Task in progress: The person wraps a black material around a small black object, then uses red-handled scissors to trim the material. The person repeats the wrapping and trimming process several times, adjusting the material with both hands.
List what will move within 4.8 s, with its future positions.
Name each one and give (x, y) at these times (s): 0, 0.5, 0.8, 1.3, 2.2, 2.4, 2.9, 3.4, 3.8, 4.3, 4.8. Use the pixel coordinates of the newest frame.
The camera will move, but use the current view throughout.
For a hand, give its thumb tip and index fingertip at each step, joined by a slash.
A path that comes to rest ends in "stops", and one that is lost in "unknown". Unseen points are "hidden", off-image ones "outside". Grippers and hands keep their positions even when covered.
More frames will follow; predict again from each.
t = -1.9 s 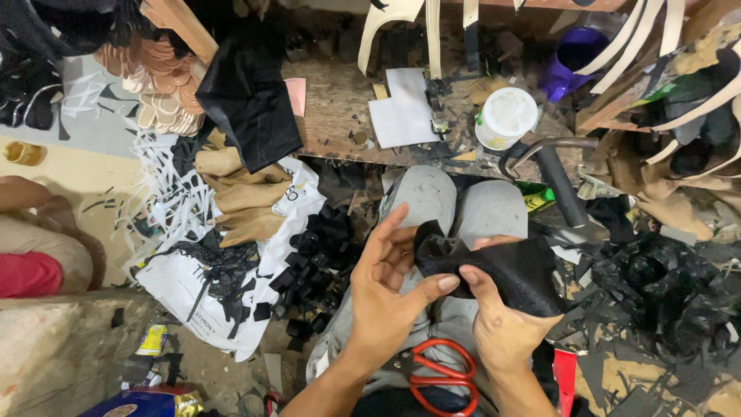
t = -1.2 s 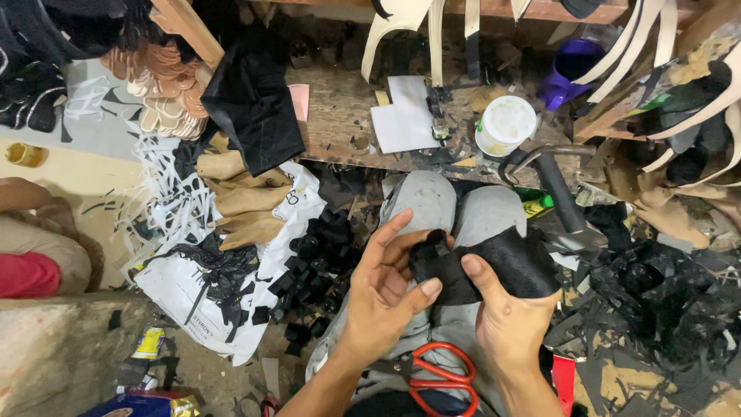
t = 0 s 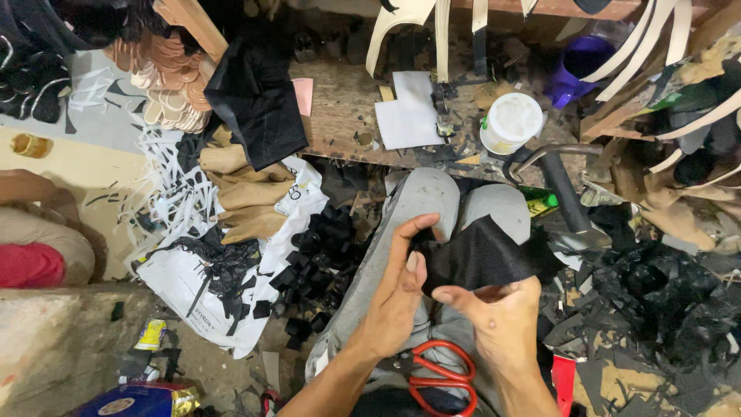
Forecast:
black fabric strip: (480, 257) (496, 263) (509, 274) (493, 261) (473, 254) (475, 258) (477, 258) (493, 261) (526, 307) (504, 272) (509, 289)
small black wrapped piece: (424, 249) (427, 255) (430, 255) hidden hidden hidden hidden (432, 255) (437, 269) (435, 278) (452, 262)
left hand: (415, 256)/(434, 219) (443, 277)/(428, 219) (449, 281)/(429, 224) (442, 283)/(445, 242) (436, 274)/(436, 263) (436, 274)/(430, 256) (430, 273)/(419, 266) (442, 281)/(409, 229) (449, 302)/(413, 235) (442, 314)/(423, 250) (459, 307)/(441, 235)
right hand: (437, 290)/(465, 252) (464, 261)/(478, 244) (472, 267)/(490, 258) (484, 249)/(490, 240) (468, 266)/(470, 246) (455, 284)/(466, 256) (461, 261)/(466, 247) (459, 268)/(469, 248) (469, 295)/(488, 283) (460, 280)/(482, 266) (463, 278)/(492, 257)

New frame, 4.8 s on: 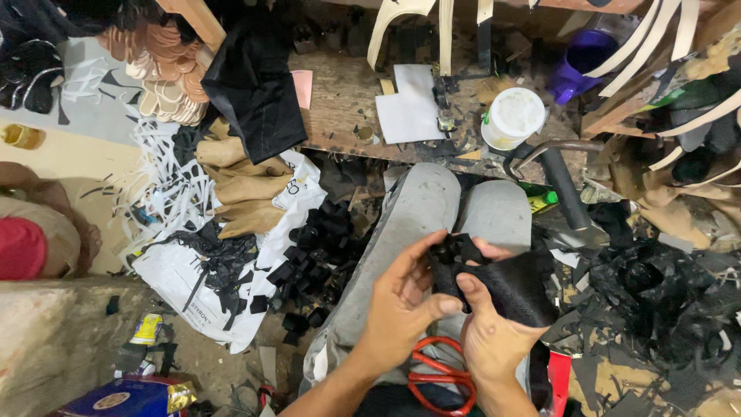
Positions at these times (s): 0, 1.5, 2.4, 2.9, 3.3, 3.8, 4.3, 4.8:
black fabric strip: (509, 285) (498, 266) (473, 240) (475, 242) (473, 226) (474, 241) (487, 245) (484, 246)
small black wrapped piece: (453, 257) (438, 257) (414, 232) (403, 220) (412, 202) (424, 263) (437, 293) (436, 292)
red-handled scissors: (427, 371) (427, 371) (427, 371) (416, 364) (454, 373) (543, 356) (510, 346) (508, 343)
left hand: (460, 302)/(442, 229) (447, 273)/(425, 204) (411, 236)/(426, 216) (377, 206)/(413, 207) (384, 207)/(406, 178) (405, 281)/(416, 235) (420, 316)/(435, 269) (418, 314)/(434, 263)
right hand: (464, 273)/(493, 252) (461, 249)/(472, 246) (495, 225)/(490, 208) (443, 360)/(438, 329) (483, 399)/(479, 383) (546, 407)/(549, 340) (501, 398)/(518, 327) (498, 398)/(510, 321)

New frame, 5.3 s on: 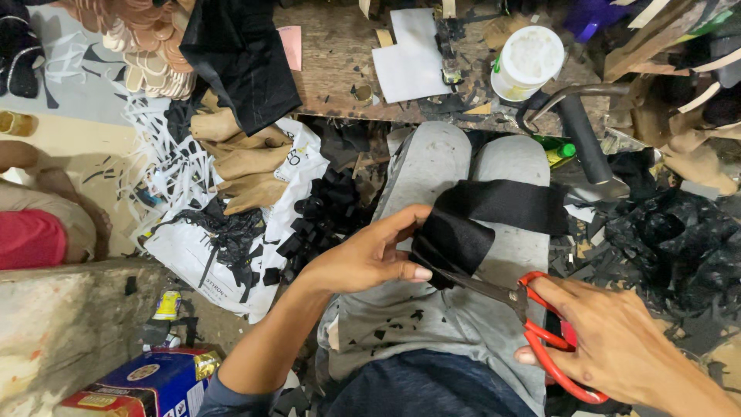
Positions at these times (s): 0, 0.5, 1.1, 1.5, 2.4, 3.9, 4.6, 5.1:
black fabric strip: (489, 206) (491, 207) (490, 206) (463, 202) stops
small black wrapped piece: (438, 261) (436, 269) (434, 273) (435, 275) (350, 213) (435, 223) (411, 185) (409, 183)
red-handled scissors: (523, 307) (519, 310) (518, 315) (508, 311) (498, 287) (533, 215) (452, 277) (453, 280)
left hand: (425, 281)/(446, 226) (423, 286)/(441, 224) (420, 287)/(439, 220) (418, 292)/(439, 224) (359, 246)/(342, 192) (420, 220)/(424, 180) (406, 190)/(393, 144) (403, 191)/(388, 142)
right hand: (519, 357)/(529, 282) (517, 364)/(525, 294) (516, 361)/(528, 319) (508, 349)/(521, 320) (487, 306)/(497, 308) (470, 261)/(491, 245) (457, 309)/(437, 282) (447, 313)/(449, 286)

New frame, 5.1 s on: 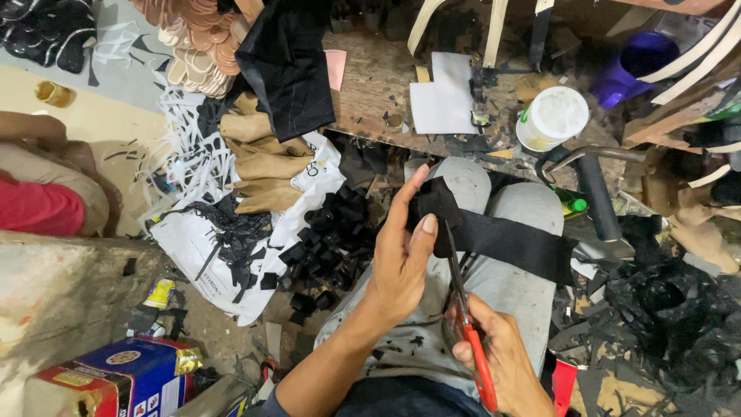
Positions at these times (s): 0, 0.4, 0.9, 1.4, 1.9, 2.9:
small black wrapped piece: (435, 213) (436, 214) (444, 224) (445, 224) (446, 227) (465, 270)
red-handled scissors: (464, 313) (465, 315) (472, 309) (474, 310) (473, 307) (454, 379)
left hand: (429, 219)/(421, 172) (428, 222)/(422, 173) (444, 234)/(437, 182) (446, 234)/(438, 184) (447, 238)/(439, 187) (451, 295)/(466, 240)
right hand: (452, 345)/(454, 319) (450, 350)/(462, 341) (469, 340)/(451, 322) (468, 343)/(461, 332) (474, 338)/(450, 315) (464, 309)/(482, 266)

